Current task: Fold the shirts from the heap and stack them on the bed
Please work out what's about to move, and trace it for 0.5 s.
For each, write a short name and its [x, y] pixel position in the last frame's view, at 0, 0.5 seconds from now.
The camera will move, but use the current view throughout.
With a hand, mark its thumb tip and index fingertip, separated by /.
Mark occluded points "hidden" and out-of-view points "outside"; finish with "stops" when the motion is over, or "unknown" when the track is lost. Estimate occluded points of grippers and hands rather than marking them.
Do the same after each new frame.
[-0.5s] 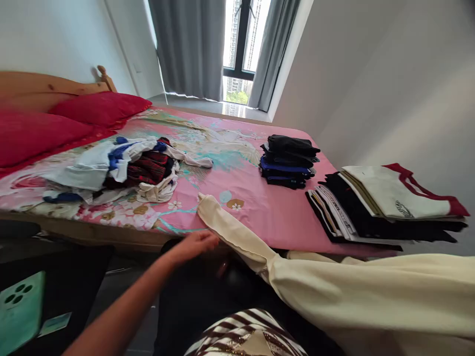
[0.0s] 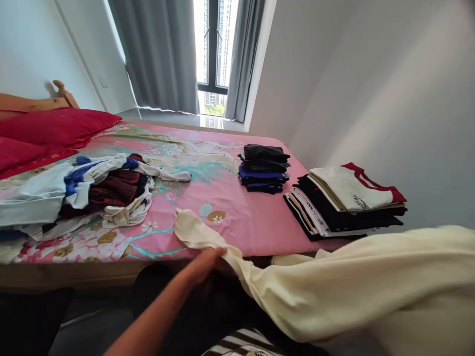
cream printed sweatshirt: [349, 287] [204, 166]
left hand: [228, 244]/[231, 253] [60, 150]/[75, 154]

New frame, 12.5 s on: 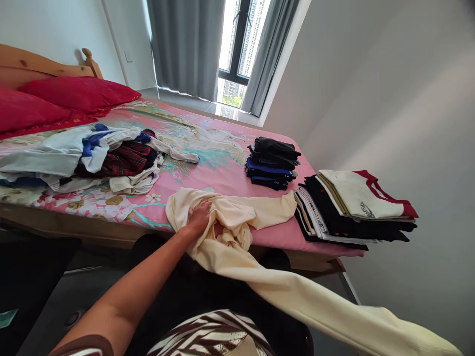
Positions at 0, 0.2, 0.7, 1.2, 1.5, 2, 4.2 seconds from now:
cream printed sweatshirt: [230, 232] [231, 241] [222, 234] [199, 224] [208, 232] [208, 230] [229, 206]
left hand: [214, 209]/[215, 203] [219, 235]/[213, 248] unknown

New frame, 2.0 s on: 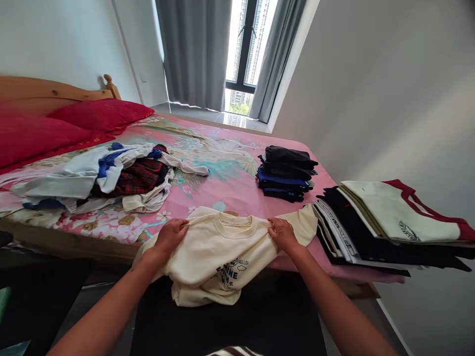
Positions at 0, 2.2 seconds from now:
cream printed sweatshirt: [221, 252] [243, 224]
left hand: [189, 227]/[191, 224] [191, 267]/[186, 276]

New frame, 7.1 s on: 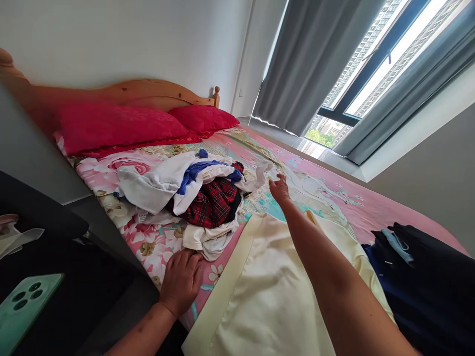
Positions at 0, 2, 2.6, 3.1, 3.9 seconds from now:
cream printed sweatshirt: [275, 292] [273, 305] [271, 307] [276, 299] [285, 284]
left hand: [201, 265]/[204, 259] [203, 261]/[204, 253] [202, 263]/[204, 256] [199, 265]/[204, 257] [214, 290]/[206, 293]
right hand: [269, 187]/[271, 183] [338, 249]/[341, 250] [263, 211]/[265, 209] unknown

